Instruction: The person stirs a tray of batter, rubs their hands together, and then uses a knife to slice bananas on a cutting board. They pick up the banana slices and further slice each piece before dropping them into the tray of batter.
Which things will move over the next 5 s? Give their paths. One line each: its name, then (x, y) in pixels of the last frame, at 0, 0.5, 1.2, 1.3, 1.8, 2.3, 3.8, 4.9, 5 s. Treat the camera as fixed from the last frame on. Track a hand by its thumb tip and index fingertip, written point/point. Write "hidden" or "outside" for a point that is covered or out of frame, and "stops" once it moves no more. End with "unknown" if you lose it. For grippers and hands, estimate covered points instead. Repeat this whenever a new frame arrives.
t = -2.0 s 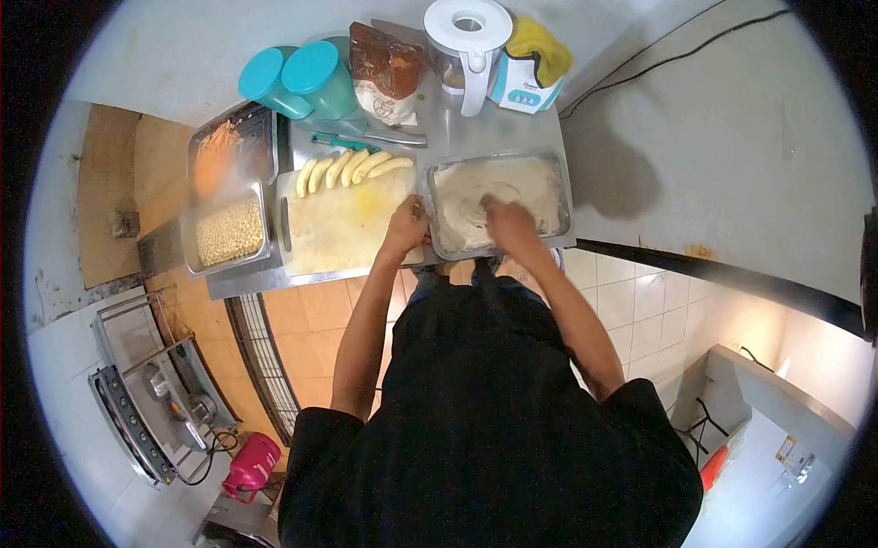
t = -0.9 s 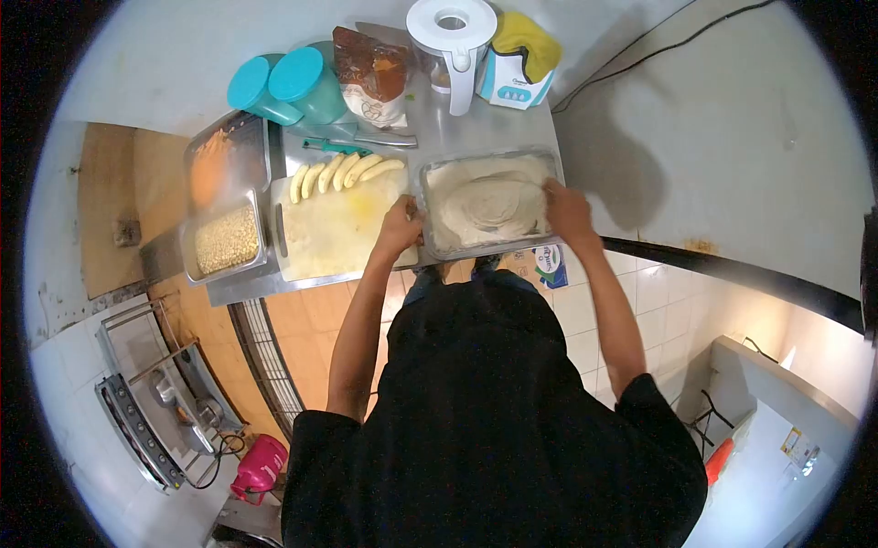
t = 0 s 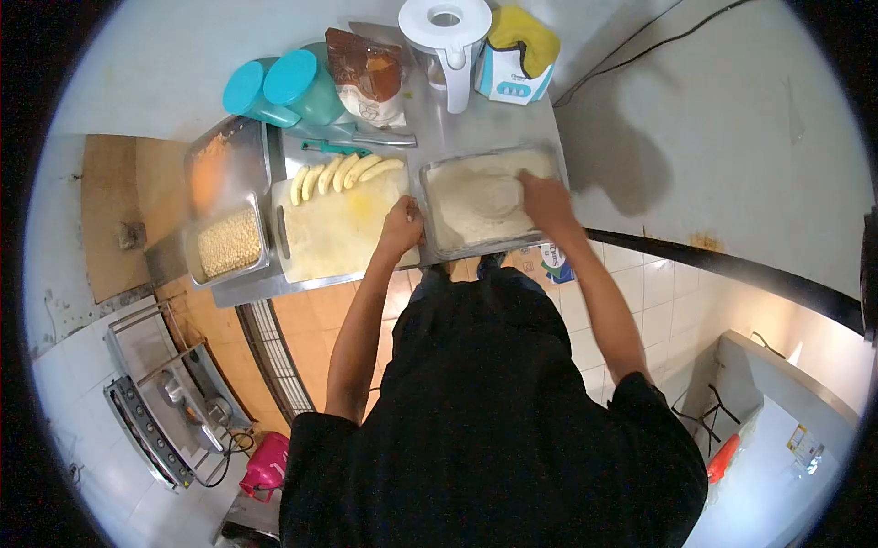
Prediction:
metal spoon: (513, 177) (530, 177) (519, 226) (474, 209) (471, 189) (498, 182) (537, 192) (504, 222) (509, 223)
left hand: (420, 208)/(416, 203) (422, 213)/(419, 205) (421, 206)/(417, 200) (422, 207)/(419, 201) (421, 207)/(417, 202) (456, 169)/(460, 143) (489, 196)/(495, 155) (413, 220)/(412, 204) (414, 220)/(414, 210)
right hand: (526, 187)/(521, 174) (542, 187)/(537, 175) (536, 234)/(526, 220) (494, 217)/(480, 203) (492, 191)/(480, 181) (518, 192)/(508, 179) (543, 196)/(539, 188) (518, 227)/(516, 219) (526, 220)/(521, 211)

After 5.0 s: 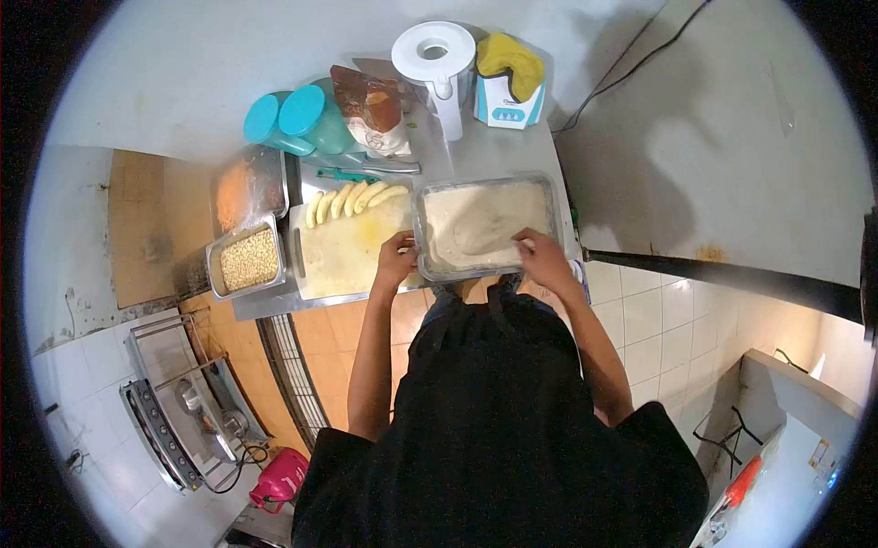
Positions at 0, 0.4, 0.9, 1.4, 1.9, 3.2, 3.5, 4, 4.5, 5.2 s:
metal spoon: (506, 244) (503, 246) (511, 250) (476, 251) (487, 246) (516, 223) (493, 222) (498, 230) (484, 224) (491, 217)
left hand: (418, 243)/(419, 233) (417, 246)/(419, 247) (415, 263)/(419, 256) stops
right hand: (523, 240)/(519, 232) (515, 245)/(514, 239) (519, 250)/(518, 246) (482, 261)/(481, 251) (500, 253)/(494, 246) (531, 240)/(526, 222) (505, 236)/(500, 227) (513, 240)/(512, 232) (495, 236)/(494, 230) (501, 233)/(501, 228)

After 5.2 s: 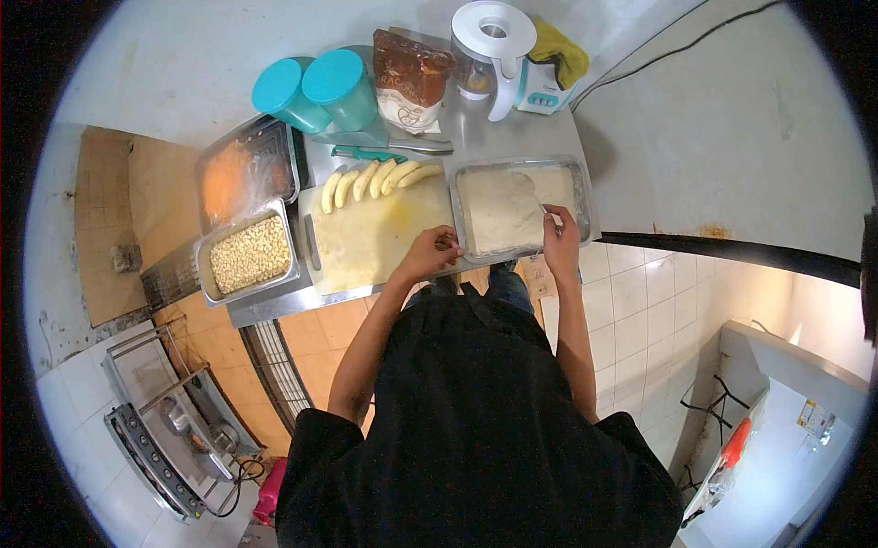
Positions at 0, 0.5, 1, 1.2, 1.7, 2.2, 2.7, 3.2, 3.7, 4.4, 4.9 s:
metal spoon: (535, 199) (534, 208) (515, 220) (510, 219) (573, 197) (613, 198) (623, 204) (526, 222) (513, 228) (525, 216) (600, 216)
left hand: (461, 250)/(457, 237) (457, 246)/(457, 238) (456, 242)/(456, 241) (455, 242)/(455, 242) (454, 244)/(456, 242) (454, 246)/(456, 244) (455, 245)/(455, 243) (451, 244)/(455, 243) (457, 235)/(457, 227) (452, 231)/(451, 222) (451, 231)/(449, 222)
right hand: (547, 214)/(544, 209) (547, 219)/(545, 211) (526, 226)/(526, 221) (522, 228)/(516, 226) (590, 212)/(582, 202) (631, 227)/(622, 207) (636, 231)/(629, 208) (543, 226)/(541, 222) (531, 233)/(530, 230) (542, 220)/(539, 215) (621, 241)/(620, 229)

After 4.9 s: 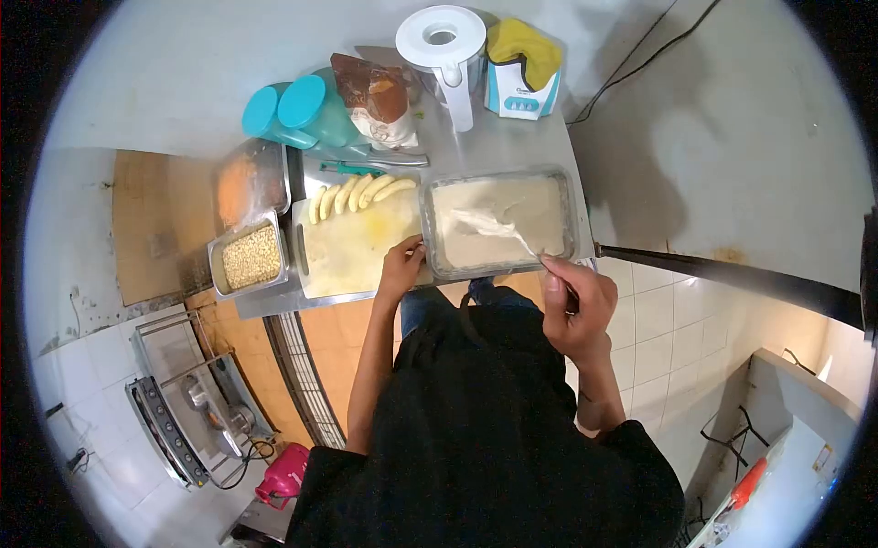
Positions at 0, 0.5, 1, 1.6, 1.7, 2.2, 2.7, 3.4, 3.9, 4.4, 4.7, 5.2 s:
metal spoon: (519, 238) (559, 235) (569, 226) (506, 227) (509, 212) (573, 203) (589, 195) (553, 222) (500, 229) (535, 225) (546, 234) (546, 236)
left hand: (422, 245)/(424, 236) (423, 246)/(427, 238) (424, 244)/(426, 235) (423, 244)/(426, 239) (423, 243)/(427, 239) (423, 242)/(427, 239) (424, 243)/(428, 240) (423, 244)/(427, 242) (423, 241)/(426, 240) (418, 243)/(414, 241) (396, 217)/(399, 220) (355, 209)/(361, 168)
right hand: (548, 270)/(545, 255) (580, 273)/(576, 258) (573, 237)/(575, 225) (515, 233)/(513, 231) (533, 230)/(525, 224) (595, 241)/(584, 229) (607, 243)/(600, 227) (563, 228)/(563, 220) (510, 238)/(507, 233) (546, 235)/(546, 223) (547, 219)/(550, 217) (338, 192)/(350, 145)

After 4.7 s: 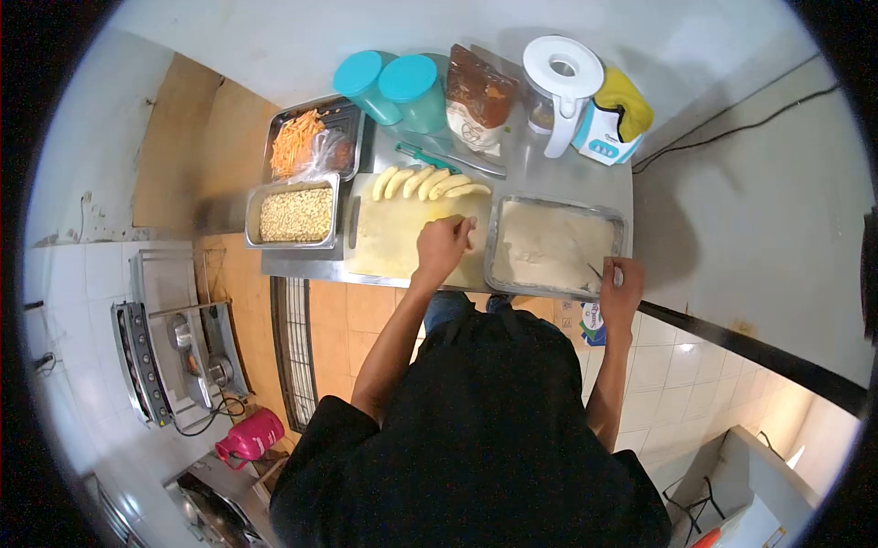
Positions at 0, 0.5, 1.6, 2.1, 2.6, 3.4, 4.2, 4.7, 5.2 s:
long steel knife: (466, 160) (466, 160) (466, 160) (466, 160) (466, 160) (457, 160) (497, 209) (511, 215) (447, 234)
peeled banana: (468, 189) (468, 189) (468, 189) (468, 189) (468, 189) (468, 189) (478, 191) (475, 197) (423, 233)
left hand: (472, 219)/(471, 222) (464, 201)/(468, 164) (343, 186)/(393, 174) (361, 215)/(380, 208) (401, 185)/(403, 201) (441, 240)/(430, 238) (474, 191)/(484, 173) (470, 201)/(477, 184) (420, 234)/(419, 219)
right hand: (608, 259)/(610, 258) (452, 179)/(469, 139) (320, 222)/(362, 168) (411, 195)/(422, 183) (474, 163)/(473, 159) (478, 165)/(480, 156) (503, 259)/(514, 267) (501, 262)/(506, 271) (456, 272)/(468, 282)

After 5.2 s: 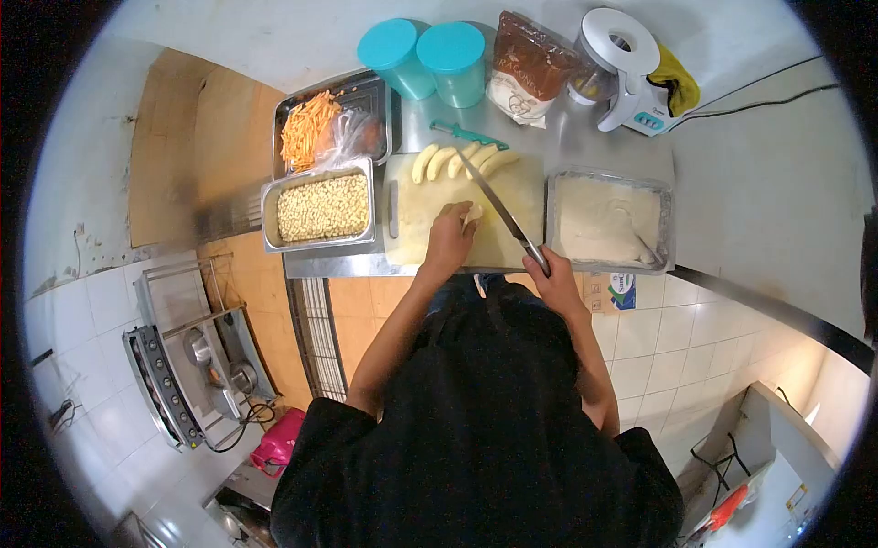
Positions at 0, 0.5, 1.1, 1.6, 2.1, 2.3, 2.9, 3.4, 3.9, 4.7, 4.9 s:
long steel knife: (503, 214) (499, 226) (497, 233) (492, 230) (493, 232) (489, 231) (486, 231) (484, 233) (483, 231) (480, 230) (484, 237)
peeled banana: (472, 214) (470, 219) (468, 218) (472, 228) (458, 216) (457, 216) (461, 227) stops
left hand: (474, 217)/(470, 200) (474, 221)/(463, 205) (468, 226)/(462, 210) (471, 236)/(466, 219) (464, 225)/(456, 205) (460, 218)/(450, 200) stops
right hand: (525, 255)/(534, 264) (519, 264)/(527, 261) (515, 267)/(523, 261) (511, 265)/(519, 260) (512, 265)/(519, 259) (507, 267)/(515, 261) (505, 264)/(513, 259) stops

